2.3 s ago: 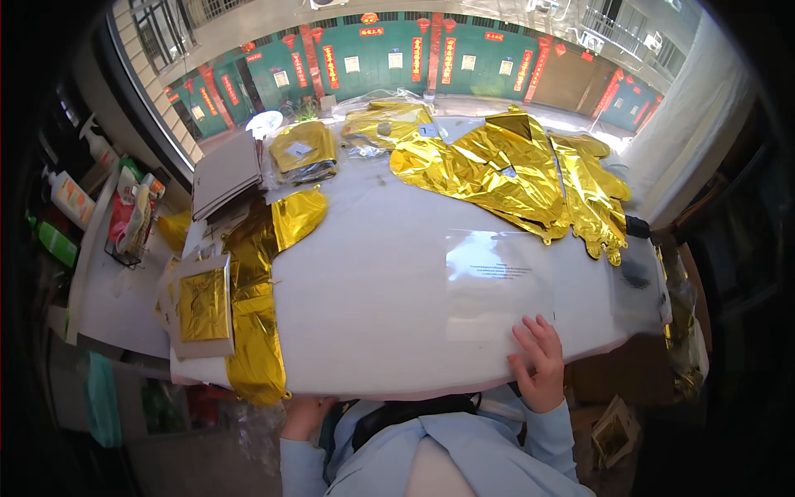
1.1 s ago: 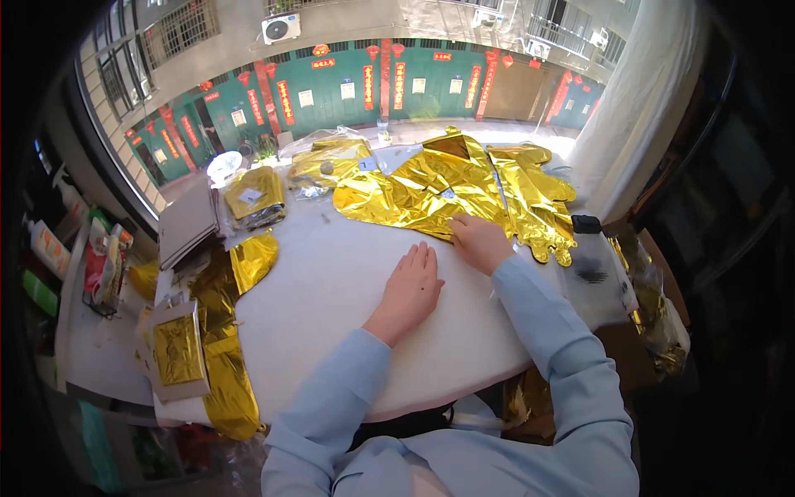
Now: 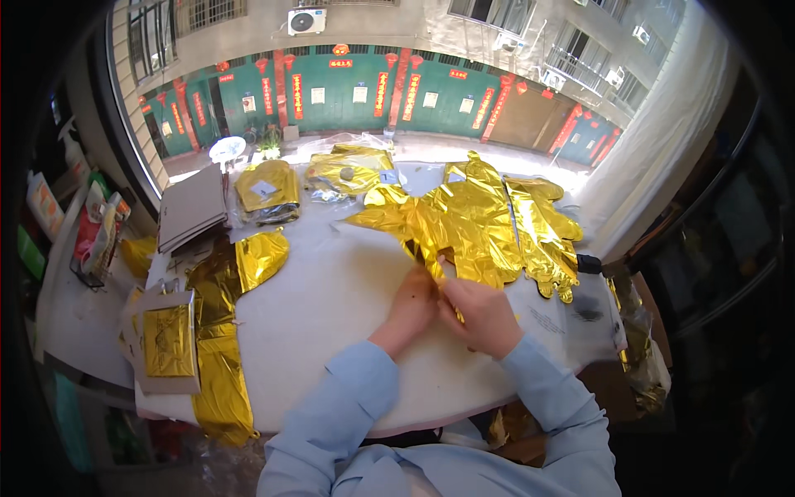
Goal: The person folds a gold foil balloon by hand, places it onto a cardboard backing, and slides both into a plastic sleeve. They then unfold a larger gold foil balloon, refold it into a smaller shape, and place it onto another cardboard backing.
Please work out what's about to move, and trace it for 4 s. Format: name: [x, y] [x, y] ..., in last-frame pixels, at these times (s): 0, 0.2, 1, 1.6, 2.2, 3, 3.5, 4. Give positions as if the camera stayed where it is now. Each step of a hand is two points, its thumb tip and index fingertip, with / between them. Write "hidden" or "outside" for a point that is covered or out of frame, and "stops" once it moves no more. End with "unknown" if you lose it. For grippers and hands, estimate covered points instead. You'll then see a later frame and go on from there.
gold foil number 4 balloon: [437, 236] [396, 309] [398, 351] [346, 346] stops
gold foil number 1 balloon: [224, 329] [224, 329] [224, 329] [224, 329] [224, 329] [217, 331] [215, 333] [199, 314]
left hand: [437, 285]/[431, 260] [334, 257]/[367, 249] [365, 375]/[366, 341] [290, 454]/[288, 438] [188, 368]/[179, 347] [210, 408]/[203, 395] [227, 425]/[217, 423] [229, 392]/[218, 369]
right hand: [443, 301]/[444, 292] [429, 374]/[427, 362] [521, 277]/[525, 275] [390, 373]/[384, 358] [258, 433]/[254, 424] [263, 428]/[260, 422] [241, 407]/[247, 396] [199, 324]/[209, 318]

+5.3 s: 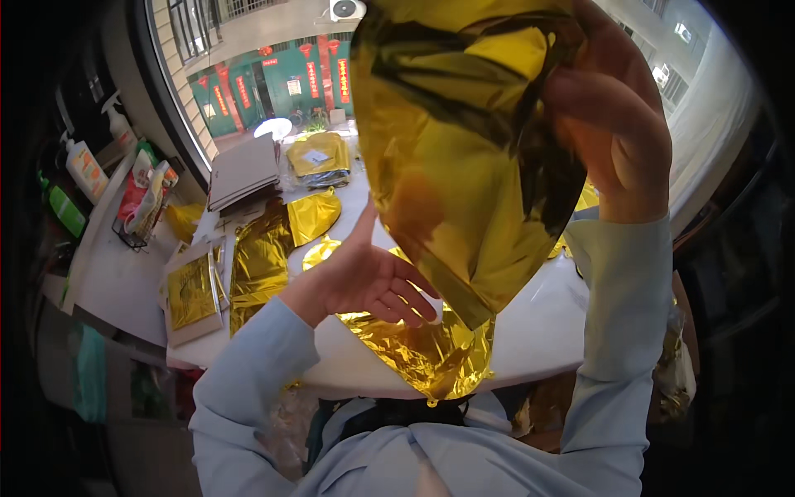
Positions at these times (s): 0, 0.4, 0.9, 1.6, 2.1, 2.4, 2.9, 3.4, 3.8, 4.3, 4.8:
gold foil number 4 balloon: [422, 345] [422, 345] [422, 345] [477, 307] [494, 315] [483, 300] [462, 300] [452, 291] [459, 287] stops
gold foil number 1 balloon: [466, 162] [521, 246] [409, 285] [406, 304] [425, 325] [423, 331] [416, 328] [414, 321] [411, 321] stops
left hand: [379, 203]/[434, 271] [428, 226]/[442, 226] [358, 250]/[359, 231] [389, 366]/[384, 315] [359, 353]/[354, 313] [358, 394]/[349, 355] [365, 360]/[360, 321] [356, 350]/[350, 310] [346, 337]/[339, 298] [330, 345]/[333, 311] [326, 344]/[324, 309]
right hand: [555, 71]/outside [626, 247]/[629, 186] [491, 383]/[479, 376] [515, 382]/[498, 372] [538, 375]/[527, 359] [503, 375]/[499, 347] [492, 333]/[478, 313] [503, 345]/[505, 318] [503, 352]/[505, 325] [498, 363]/[498, 341] [530, 346]/[528, 327]

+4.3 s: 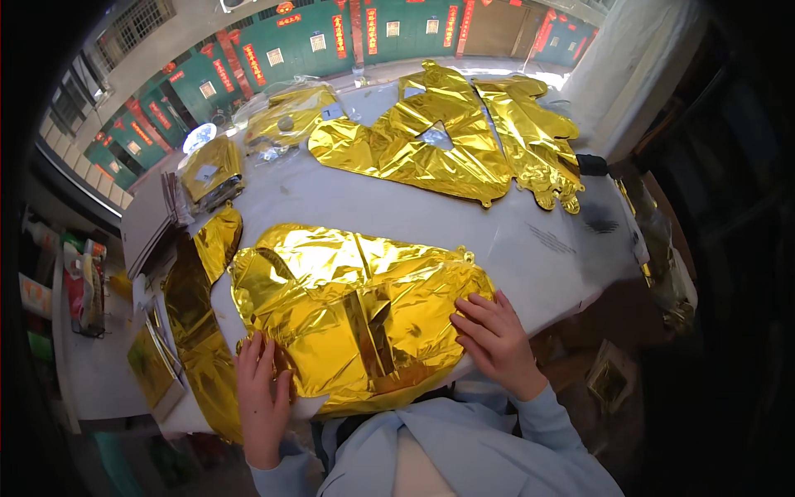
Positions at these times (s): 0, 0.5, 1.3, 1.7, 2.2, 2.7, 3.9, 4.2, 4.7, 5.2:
gold foil crown-shaped balloon: [530, 137] [530, 137] [530, 137] [531, 127] [531, 131] [598, 69] [340, 153] [239, 126] [315, 276] [305, 304]
left hand: [282, 374]/[270, 339] [278, 376]/[261, 341] [285, 379]/[264, 342] [298, 391]/[272, 345] [516, 252]/[513, 204] [546, 221]/[535, 194] [301, 406]/[318, 293] [315, 281]/[239, 148] [150, 294]/[203, 254] [268, 368]/[262, 357]
right hand: [463, 338]/[455, 315] [495, 311]/[486, 291] [532, 227]/[530, 213] [528, 184]/[533, 181] [532, 165]/[541, 169] [656, 90]/[650, 88] [456, 238]/[436, 156] [465, 295]/[390, 196] [415, 283]/[424, 282] [407, 285]/[414, 278]

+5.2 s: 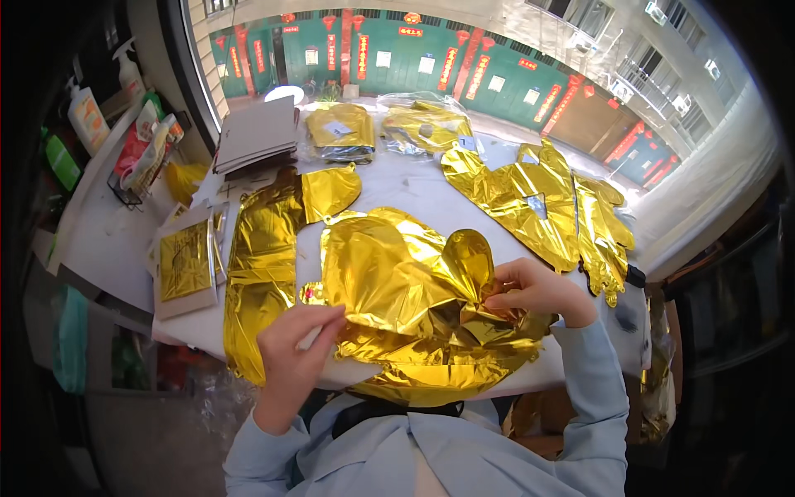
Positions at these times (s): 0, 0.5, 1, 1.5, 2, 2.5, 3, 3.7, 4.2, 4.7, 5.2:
gold foil number 1 balloon: [397, 342] [397, 342] [397, 342] [397, 342] [397, 342] [397, 342] [370, 345] [367, 345] [375, 328] [370, 325] [360, 326]
gold foil crown-shaped balloon: [416, 280] [403, 283] [436, 290] [428, 293] [418, 286] [413, 294] [406, 272] [410, 271] [430, 276] stops
left hand: [340, 320]/[340, 308] [338, 343]/[339, 333] [335, 352]/[338, 326] [336, 351]/[337, 327] [342, 351]/[341, 326] [343, 348]/[341, 320] [344, 362]/[329, 332] [345, 362]/[339, 353] [343, 361]/[339, 355] stops
right hand: [487, 305]/[491, 302] [491, 313]/[504, 278] [516, 359]/[519, 344] [506, 353]/[505, 334] [510, 352]/[510, 330] [390, 269]/[378, 251] [379, 323]/[360, 296] [388, 342]/[368, 307] [361, 242]/[369, 210] [371, 276]/[369, 263] [390, 344]/[378, 330]

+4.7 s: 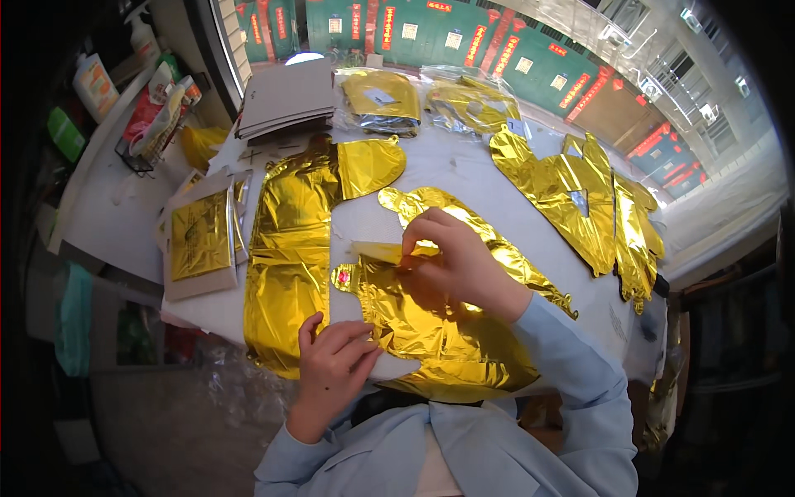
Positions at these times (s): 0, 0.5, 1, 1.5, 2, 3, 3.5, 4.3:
gold foil crown-shaped balloon: [484, 261] [484, 261] [484, 261] [484, 261] [488, 285] [495, 297] [491, 290] [483, 287]
left hand: [377, 351]/[372, 348] [375, 353]/[368, 349] [386, 315]/[391, 273] [389, 318]/[391, 271] [387, 317]/[388, 268] [371, 312]/[377, 265] [368, 312]/[373, 265] [374, 315]/[377, 268]
right hand: [415, 262]/[415, 249] [427, 335]/[417, 320] [406, 338]/[408, 321] [413, 324]/[416, 276] [509, 253]/[508, 229] [594, 332]/[591, 320] [515, 261]/[515, 245] [494, 265]/[502, 237]

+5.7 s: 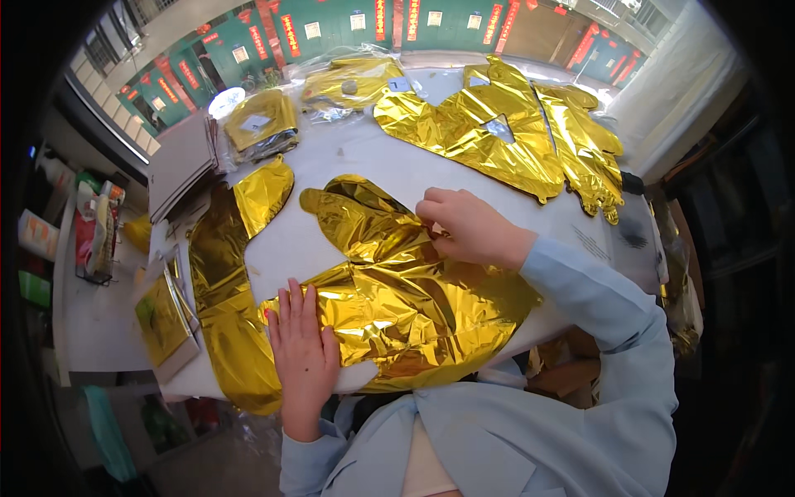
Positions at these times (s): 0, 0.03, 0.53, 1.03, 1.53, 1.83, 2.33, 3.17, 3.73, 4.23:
right hand: [428, 242]/[429, 223] [429, 246]/[428, 227] [416, 237]/[430, 219] [413, 235]/[423, 220] [409, 234]/[421, 222] [406, 232]/[415, 219] [405, 233]/[414, 217] [416, 236]/[419, 221] [455, 236]/[440, 213] [443, 224]/[433, 207]

